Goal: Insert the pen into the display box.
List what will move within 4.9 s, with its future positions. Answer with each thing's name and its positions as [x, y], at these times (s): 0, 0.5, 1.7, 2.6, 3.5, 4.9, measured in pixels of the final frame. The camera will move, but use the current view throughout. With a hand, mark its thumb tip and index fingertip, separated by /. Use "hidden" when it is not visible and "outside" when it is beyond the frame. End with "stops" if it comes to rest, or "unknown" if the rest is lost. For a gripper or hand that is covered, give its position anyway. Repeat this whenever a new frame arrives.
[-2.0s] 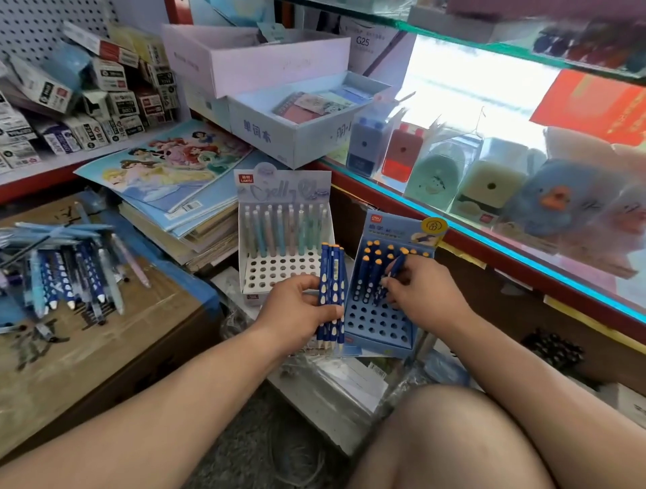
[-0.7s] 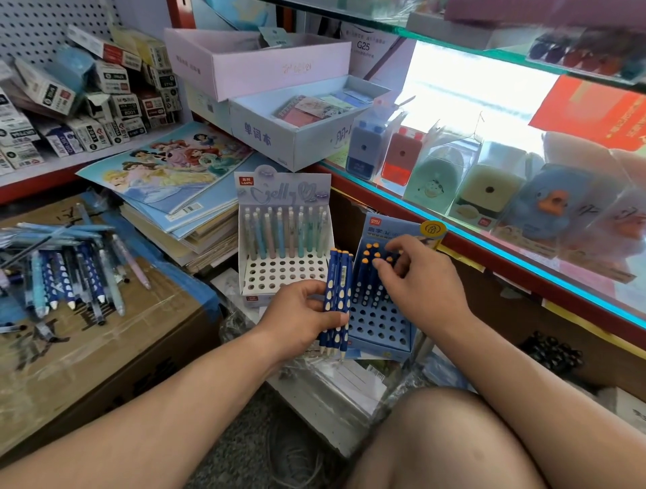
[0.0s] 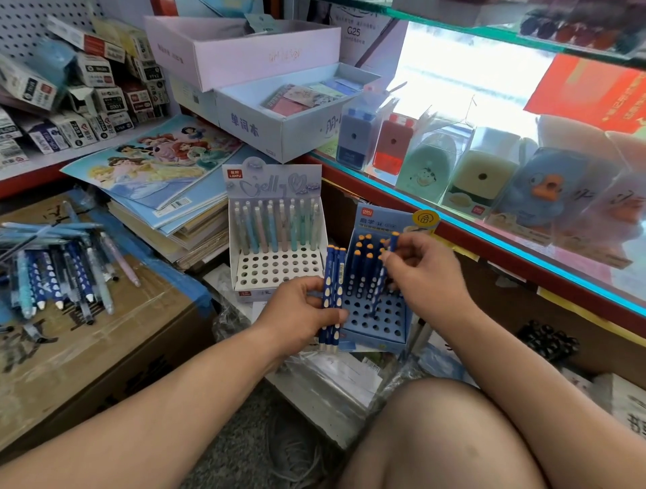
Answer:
bunch of dark blue pencils: [332, 296] [328, 295] [332, 291] [330, 293] [351, 302] [345, 289]
dark blue pencil with orange end: hidden hidden hidden hidden [359, 302] [415, 286]
left hand: [346, 315]/[345, 295] [340, 313]/[339, 294] [344, 313]/[344, 297] [342, 314]/[346, 297] [361, 327]/[367, 308] [349, 307]/[343, 291]
right hand: [385, 252]/[383, 247] [396, 257]/[396, 258] [414, 237]/[412, 234] [406, 252]/[407, 252] [360, 272]/[361, 271] [411, 276]/[421, 274]

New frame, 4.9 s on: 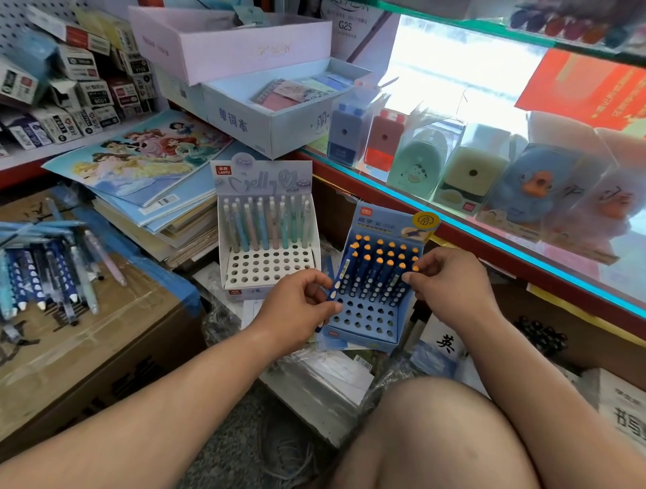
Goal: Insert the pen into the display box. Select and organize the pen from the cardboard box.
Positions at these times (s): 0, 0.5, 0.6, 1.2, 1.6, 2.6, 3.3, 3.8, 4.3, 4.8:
bunch of dark blue pencils: [336, 286] [345, 283] [347, 283] [356, 273] [344, 278] hidden hidden hidden hidden hidden
left hand: [340, 304]/[334, 288] [345, 305]/[341, 289] [347, 305]/[344, 289] [339, 319]/[328, 293] [338, 319]/[328, 296] [136, 303]/[117, 281] outside outside outside outside
right hand: [402, 273]/[412, 271] [356, 257]/[362, 253] [351, 263]/[355, 268] [356, 260]/[357, 265] [342, 263]/[349, 272] [211, 314]/[210, 290] outside outside outside outside

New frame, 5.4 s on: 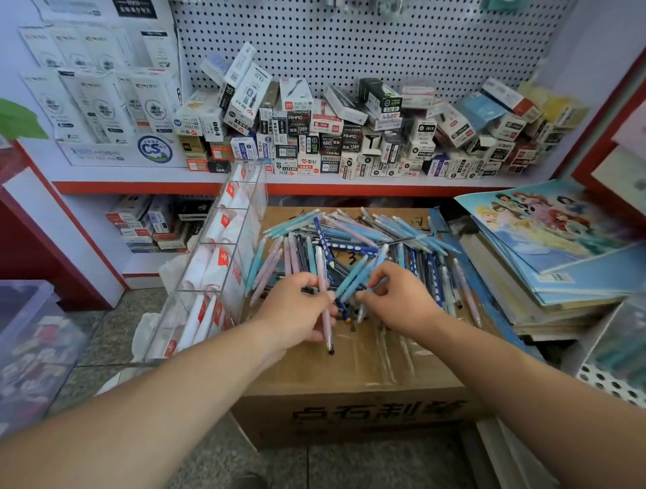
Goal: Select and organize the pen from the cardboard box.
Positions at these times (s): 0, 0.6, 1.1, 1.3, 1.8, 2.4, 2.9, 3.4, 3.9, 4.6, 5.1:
pastel pink pen: [324, 297] [323, 294] [309, 300] [314, 299] [325, 298] [309, 303] [301, 294] [307, 296] [314, 294] [338, 301] [341, 298]
pastel blue pen: [365, 272] [333, 299] [319, 308] [323, 306] [335, 304] [319, 303] [310, 300] [315, 300] [324, 300] [349, 306] [352, 303]
pastel blue pen: [352, 275] [352, 275] [347, 286] [351, 275] [352, 289] [325, 298] [318, 295] [322, 297] [331, 295] [355, 301] [357, 300]
pastel teal pen: [356, 273] [356, 273] [356, 273] [356, 273] [356, 273] [356, 273] [346, 282] [348, 272] [339, 293] [362, 299] [363, 298]
left hand: [332, 292]/[334, 282] [337, 302]/[336, 288] [328, 309]/[328, 298] [332, 307]/[332, 296] [340, 304]/[343, 291] [330, 305]/[327, 295] [324, 299]/[317, 289] [330, 301]/[319, 289] [336, 301]/[333, 286] [360, 305]/[362, 294] [371, 306]/[366, 292]
right hand: [359, 291]/[370, 289] [339, 308]/[348, 314] [348, 288]/[344, 283] [350, 285]/[349, 290] [347, 318]/[354, 301] [318, 321]/[335, 318] [345, 280]/[343, 269] [352, 293]/[362, 292] [338, 309]/[341, 300] [358, 310]/[356, 295] [377, 291]/[377, 294]

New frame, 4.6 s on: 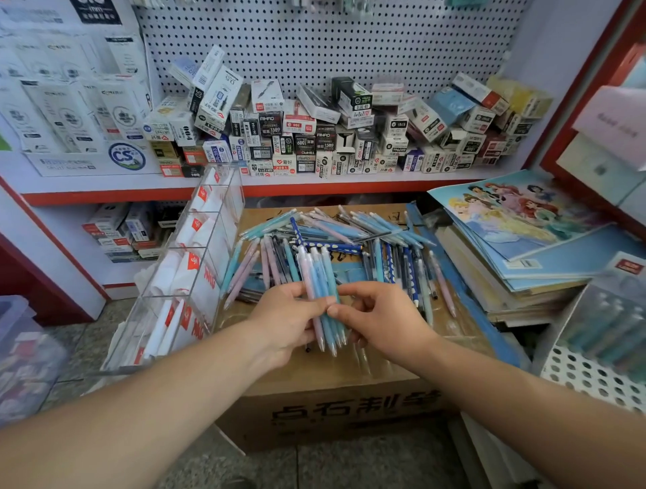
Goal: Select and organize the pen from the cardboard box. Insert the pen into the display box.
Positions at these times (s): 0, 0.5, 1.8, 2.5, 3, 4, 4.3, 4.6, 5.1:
pastel pink pen: [311, 298] [314, 296] [336, 303] [563, 348] [567, 355] stops
pastel blue pen: [320, 302] [322, 300] [343, 308] [572, 355] [575, 363] stops
pastel blue pen: [327, 297] [330, 296] [352, 306] [586, 359] [589, 366] stops
pastel teal pen: [334, 295] [337, 294] [360, 306] [598, 362] [599, 370] [593, 372] [592, 372] [591, 372] [598, 371]
pastel mint green pen: [378, 261] [378, 261] [415, 271] outside outside outside outside outside hidden
left hand: [332, 302]/[335, 290] [344, 302]/[339, 288] [364, 313]/[358, 293] [606, 374]/[590, 346] [602, 380]/[594, 350] [601, 385]/[583, 353] [598, 385]/[586, 355] [598, 385]/[590, 357] [597, 392]/[595, 366]
right hand: [330, 307]/[327, 292] [349, 287]/[350, 289] [405, 312]/[405, 301] outside outside outside outside outside [613, 337]/[609, 328]

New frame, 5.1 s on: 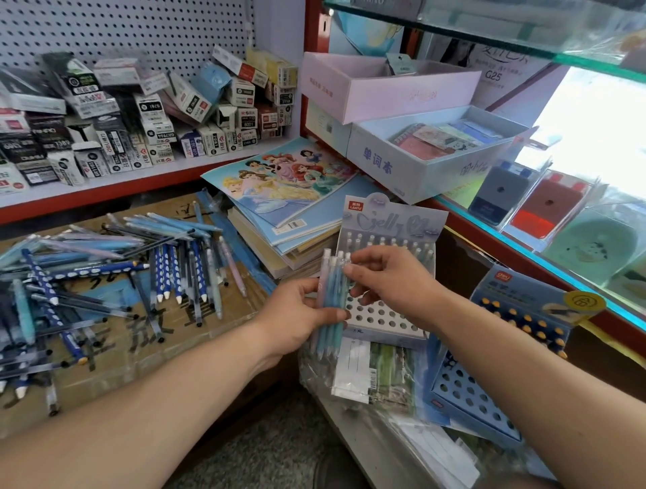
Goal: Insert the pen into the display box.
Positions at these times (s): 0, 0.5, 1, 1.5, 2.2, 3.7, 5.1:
pastel pink pen: [321, 299] [294, 297] [300, 299] [312, 300] [306, 298] [325, 284] [388, 263]
pastel blue pen: [327, 305] [301, 302] [308, 303] [319, 304] [314, 303] [373, 267] [364, 268]
pastel blue pen: [334, 302] [308, 298] [314, 301] [326, 300] [360, 266] [354, 267] [354, 267]
pastel teal pen: [342, 300] [352, 261] [345, 269] stops
left hand: [344, 318]/[342, 297] [317, 306]/[313, 289] [325, 308]/[320, 291] [334, 316]/[333, 296] [331, 311]/[325, 292] [338, 308]/[326, 288] [350, 323]/[344, 284]
right hand: [345, 269]/[347, 262] [361, 240]/[360, 239] [344, 257]/[350, 256] [330, 259]/[328, 263] [364, 250]/[363, 249] [373, 252]/[378, 250] [389, 246]/[390, 240]

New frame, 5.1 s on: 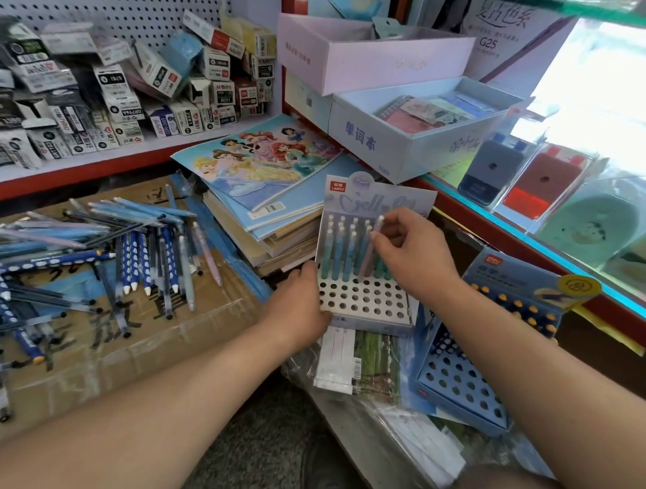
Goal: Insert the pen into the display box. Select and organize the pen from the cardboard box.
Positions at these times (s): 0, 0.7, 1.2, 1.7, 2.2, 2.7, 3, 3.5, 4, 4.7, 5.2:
pastel pink pen: [371, 248] [361, 256] [358, 257] [353, 259] hidden hidden hidden hidden hidden hidden hidden
dark blue pencil with orange end: hidden hidden hidden hidden [148, 256] [148, 256] [148, 257] [45, 291] [32, 316] [41, 322] [45, 323]
left hand: [333, 312]/[327, 271] [331, 311]/[323, 265] [304, 288]/[289, 241] [94, 312]/[55, 265] [10, 326]/outside outside outside [13, 302]/[24, 298] outside [3, 325]/[3, 320] [6, 325]/[9, 319]
right hand: [373, 230]/[375, 223] [357, 248]/[362, 247] [336, 263]/[343, 265] [175, 327]/[175, 278] [105, 302]/[116, 271] [119, 296]/[126, 300] [132, 291]/[133, 287] [36, 340]/[43, 328] [97, 323]/[126, 312] [110, 286]/[124, 285] [105, 292]/[107, 274]

